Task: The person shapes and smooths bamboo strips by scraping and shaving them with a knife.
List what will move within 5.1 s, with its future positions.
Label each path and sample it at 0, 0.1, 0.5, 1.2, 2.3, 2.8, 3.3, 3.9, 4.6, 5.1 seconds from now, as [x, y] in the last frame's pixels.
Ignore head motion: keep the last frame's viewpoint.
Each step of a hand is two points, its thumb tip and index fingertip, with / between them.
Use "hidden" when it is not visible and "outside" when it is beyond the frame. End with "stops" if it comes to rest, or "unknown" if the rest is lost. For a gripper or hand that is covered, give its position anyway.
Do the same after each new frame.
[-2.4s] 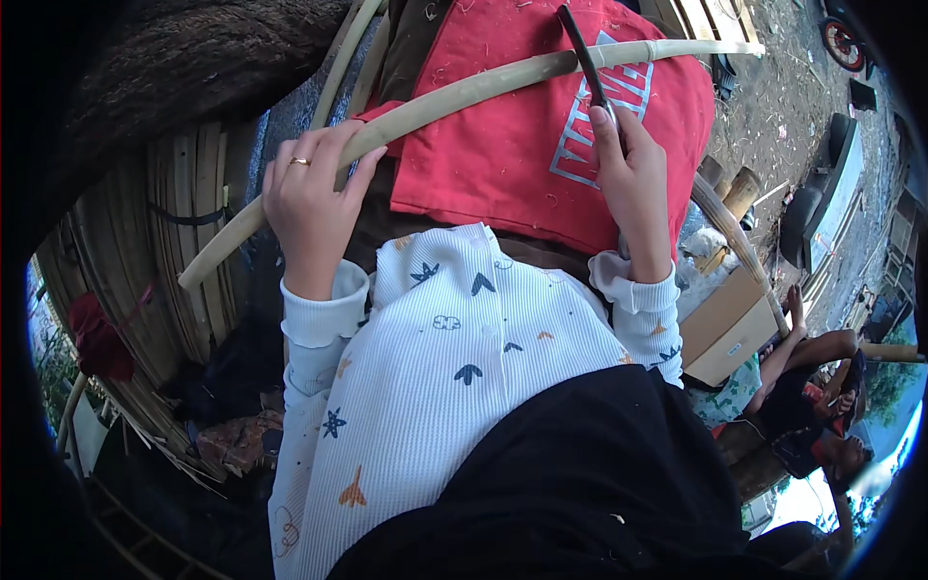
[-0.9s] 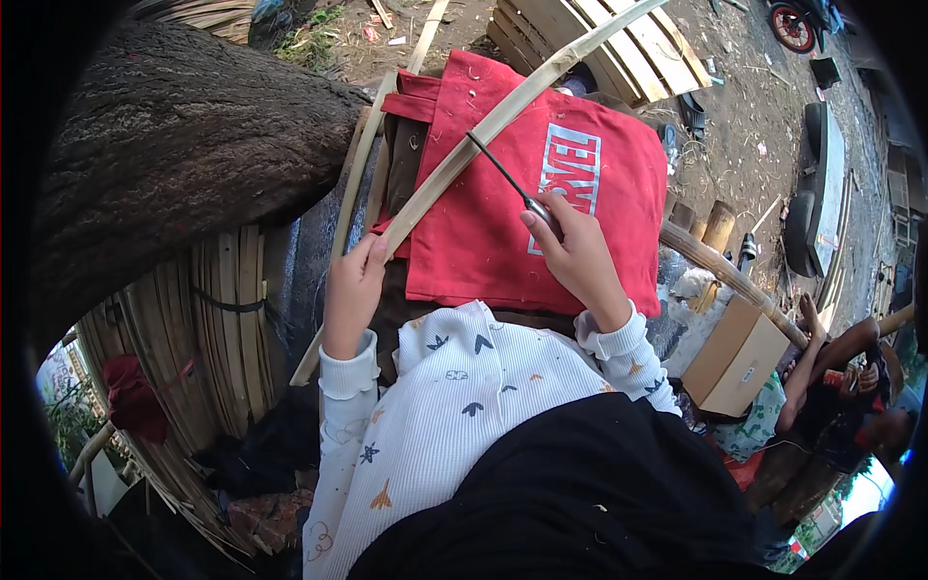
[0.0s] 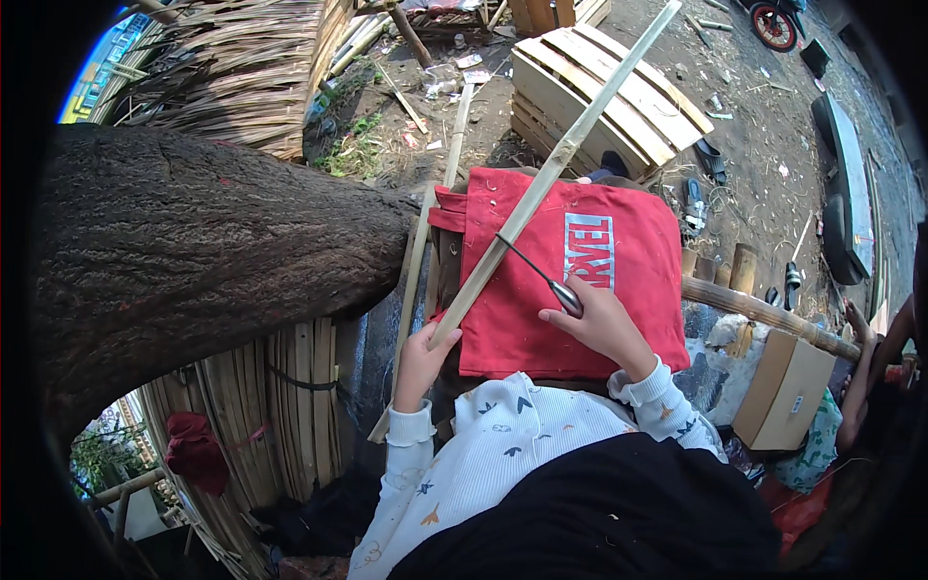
long pale bamboo strip: [510, 232] [507, 229] [500, 225] [484, 220] [484, 220] [483, 229] [466, 198] [421, 258] [409, 260] [396, 287]
knife with metal handle: [554, 284] [548, 284] [501, 356] [511, 257] [505, 255] [498, 290] [501, 244] [510, 272] [507, 272] [401, 268]
left hand: [459, 328]/[454, 324] [457, 326]/[452, 326] [461, 325]/[454, 325] [463, 317]/[468, 313] [463, 319]/[469, 308] [464, 312]/[469, 300] [457, 295]/[448, 301] [363, 305]/[358, 328] [325, 325]/[321, 352] [342, 337]/[332, 346]
right hand: [551, 304]/[570, 295] [549, 308]/[570, 297] [513, 374]/[539, 338] [513, 281]/[548, 257] [500, 284]/[535, 260] [499, 308]/[532, 279] [502, 264]/[540, 251] [513, 287]/[544, 277] [506, 288]/[532, 275] [420, 283]/[407, 253]

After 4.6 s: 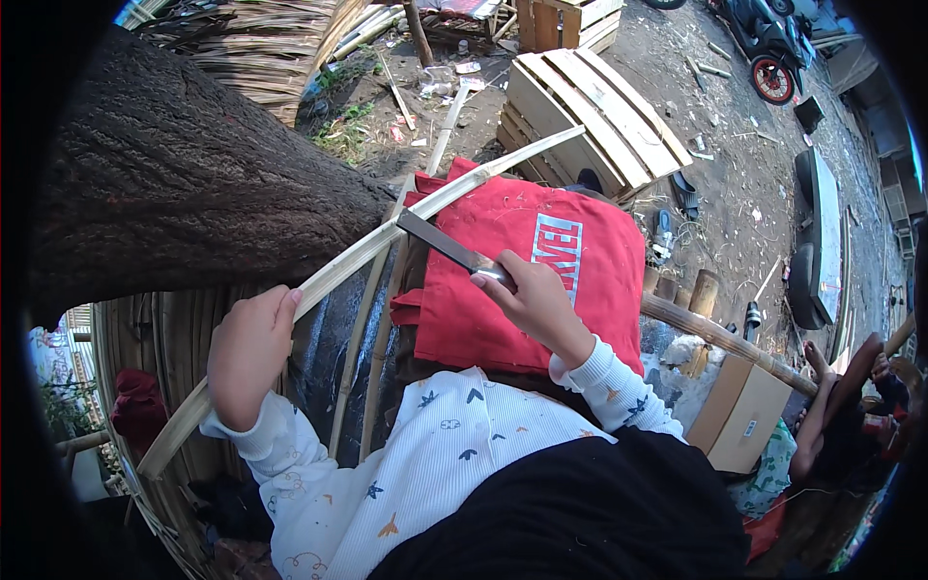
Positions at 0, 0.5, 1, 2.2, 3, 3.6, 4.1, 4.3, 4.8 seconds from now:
long pale bamboo strip: [384, 235] [367, 261] [368, 264] [387, 255] [393, 253] [408, 252] [406, 252] [405, 252] [391, 261]
knife with metal handle: [476, 262] [373, 245] [386, 239] [395, 294] [399, 291] [465, 249] [469, 247] [421, 289] [497, 234]
left hand: [292, 286]/[283, 315] [307, 300]/[296, 310] [346, 377]/[315, 300] [226, 335]/[278, 356] [229, 317]/[275, 345] [236, 315]/[281, 344] unknown
right hand: [473, 277]/[499, 269] [390, 263]/[382, 231] [394, 259]/[389, 231] [401, 305]/[432, 300] [404, 304]/[435, 293] [448, 267]/[480, 269] [453, 264]/[484, 266] [434, 288]/[465, 282] [477, 247]/[506, 254]

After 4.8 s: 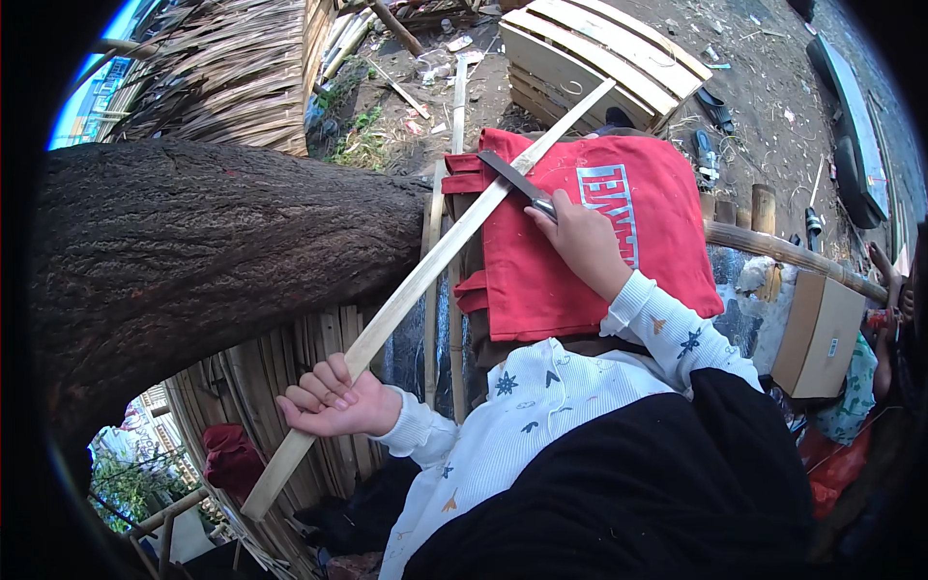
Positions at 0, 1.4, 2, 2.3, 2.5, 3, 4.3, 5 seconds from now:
long pale bamboo strip: [438, 257] [361, 270] [367, 281] [363, 304] [360, 332] [365, 268] [361, 317] [359, 318]
knife with metal handle: [538, 199] [454, 240] [448, 222] [431, 217] [415, 249] [621, 152] [540, 164] [550, 111]
red Marvel tote bag: [592, 232] [592, 232] [583, 228] [579, 221] [578, 224] [577, 229] [571, 233] [575, 222]
left hand: [272, 397]/[319, 410] [253, 508]/[294, 494] [259, 532]/[298, 512] [264, 555]/[304, 536] [268, 576]/[312, 561] [237, 538]/[282, 528] [261, 500]/[304, 491] [255, 498]/[298, 492]
right hand: [522, 217]/[553, 216] [487, 249]/[480, 227] [471, 238]/[468, 214] [459, 239]/[460, 206] [443, 264]/[439, 231] [614, 174]/[629, 174] [561, 161]/[575, 151] [558, 127]/[571, 113]

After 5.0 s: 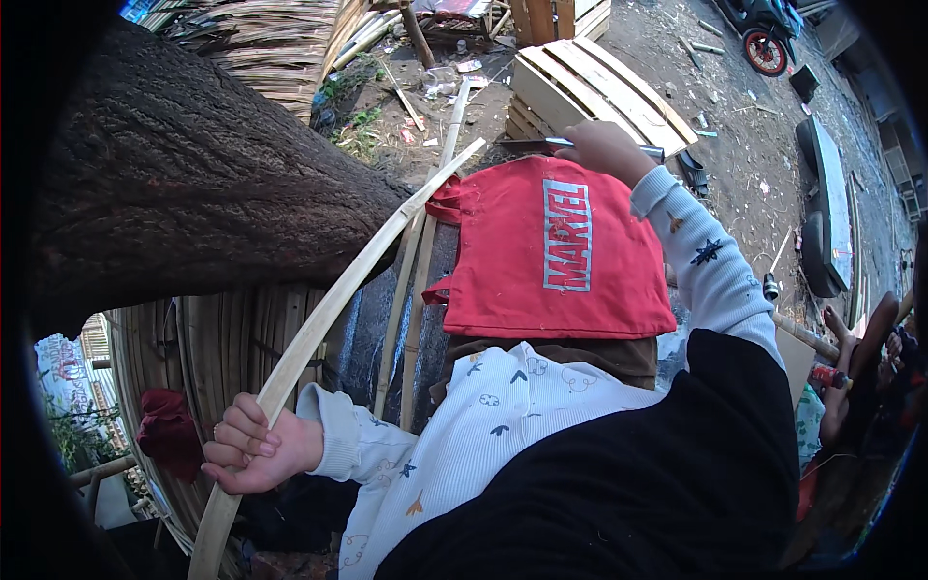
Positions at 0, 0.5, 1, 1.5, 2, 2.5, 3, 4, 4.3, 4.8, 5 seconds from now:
long pale bamboo strip: [345, 287] [357, 273] [362, 268] [357, 285] [352, 298] [354, 288] [391, 259] [357, 283] [342, 280] [365, 260] [380, 258]
knife with metal handle: [552, 144] [591, 170] [635, 176] [627, 200] [599, 220] [598, 305] [587, 195] [595, 193] [584, 200] [603, 212] [649, 189]
left hand: [199, 455]/[247, 457] [201, 468]/[245, 470] [199, 456]/[243, 461] [200, 467]/[246, 472] [208, 475]/[253, 478] [203, 461]/[249, 466] [205, 435]/[251, 447] [200, 443]/[246, 452] [201, 472]/[243, 477] [189, 459]/[227, 472] [188, 457]/[225, 472]
right hand: [557, 159]/[570, 149] [599, 181]/[617, 174] [637, 198]/[653, 186] [632, 215]/[647, 204] [607, 229]/[620, 214] [606, 310]/[616, 292] [589, 217]/[603, 218] [600, 203]/[619, 209] [595, 210]/[616, 214] [609, 228]/[630, 226] [649, 200]/[664, 207]

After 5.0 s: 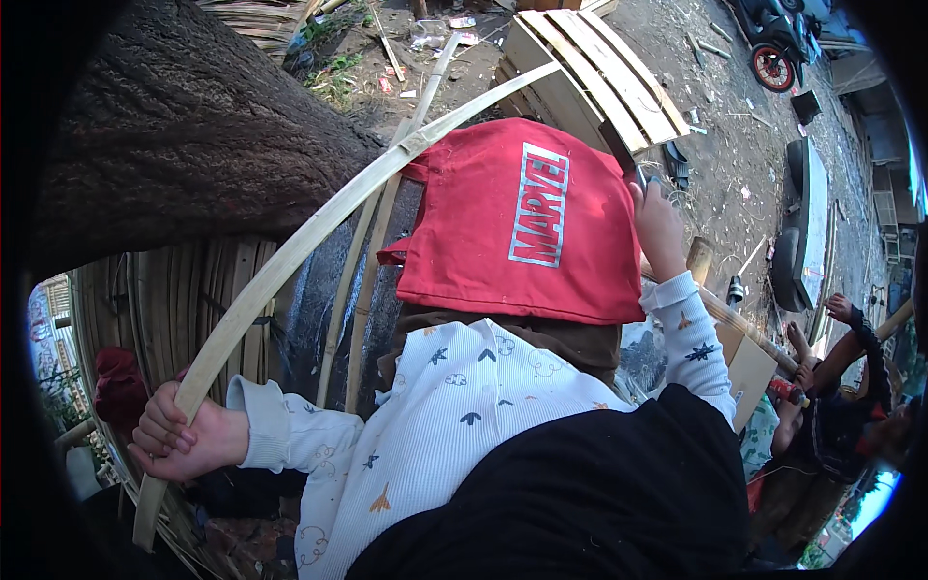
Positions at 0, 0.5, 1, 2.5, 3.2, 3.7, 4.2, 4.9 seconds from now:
long pale bamboo strip: [334, 213] [317, 226] [355, 216] [392, 196] [383, 200] [373, 211] [377, 214] [397, 219]
knife with metal handle: [634, 171] [619, 195] [653, 171] [676, 201] [542, 169] [426, 225] [422, 211] [474, 188]
left hand: [132, 438]/[168, 452] [131, 427]/[170, 442] [133, 387]/[173, 411] [121, 347]/[174, 366] [139, 327]/[191, 346] [147, 337]/[201, 348] [154, 345]/[204, 354] [215, 453]/[236, 401]
right hand: [633, 182]/[647, 193] [627, 207]/[641, 208] [658, 179]/[663, 192] [685, 211]/[658, 219] [535, 219]/[547, 192] [450, 273]/[474, 259] [449, 258]/[476, 254] [480, 254]/[496, 246]

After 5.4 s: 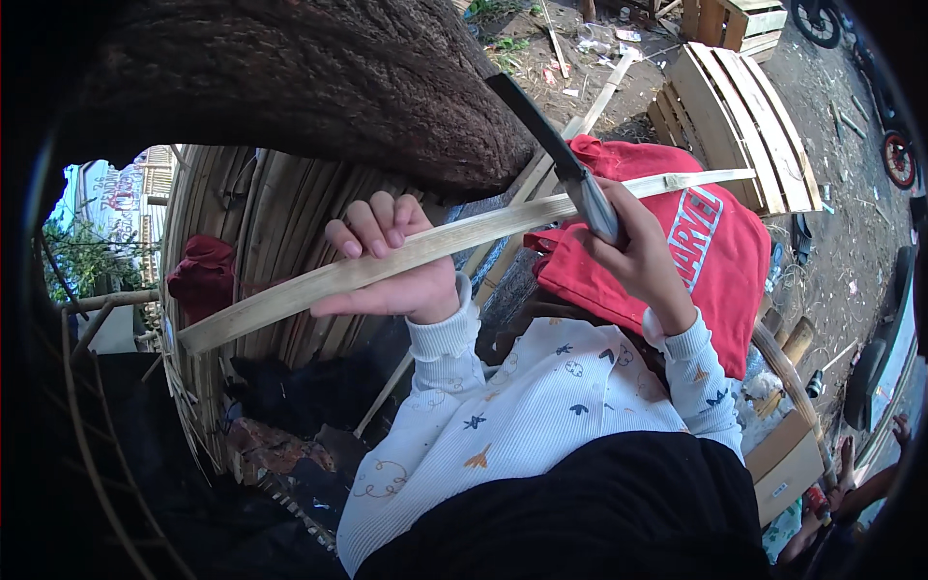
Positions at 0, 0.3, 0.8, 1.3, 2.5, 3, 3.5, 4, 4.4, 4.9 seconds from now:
long pale bamboo strip: [508, 220] [510, 216] [548, 212] [550, 211] [560, 207] [564, 198] [568, 193] [570, 193] [578, 195] [577, 196]
knife with metal handle: [576, 177] [595, 169] [605, 206] [622, 228] [659, 206] [658, 202] [608, 225] [618, 222] [670, 202] [681, 192]
left hand: [305, 319]/[356, 250] [385, 255]/[426, 198] [376, 212]/[424, 250] [379, 214]/[418, 255] [377, 206]/[411, 248] [374, 195]/[408, 240] [375, 194]/[408, 237] [372, 193]/[406, 237] [372, 199]/[406, 242] [369, 205]/[407, 247]
right hand: [581, 234]/[583, 191] [588, 229]/[592, 187] [609, 242]/[609, 230] [607, 229]/[631, 248] [650, 205]/[665, 232] [651, 203]/[664, 231] [597, 226]/[623, 241] [614, 221]/[634, 241] [663, 198]/[675, 222] [683, 189]/[688, 223]

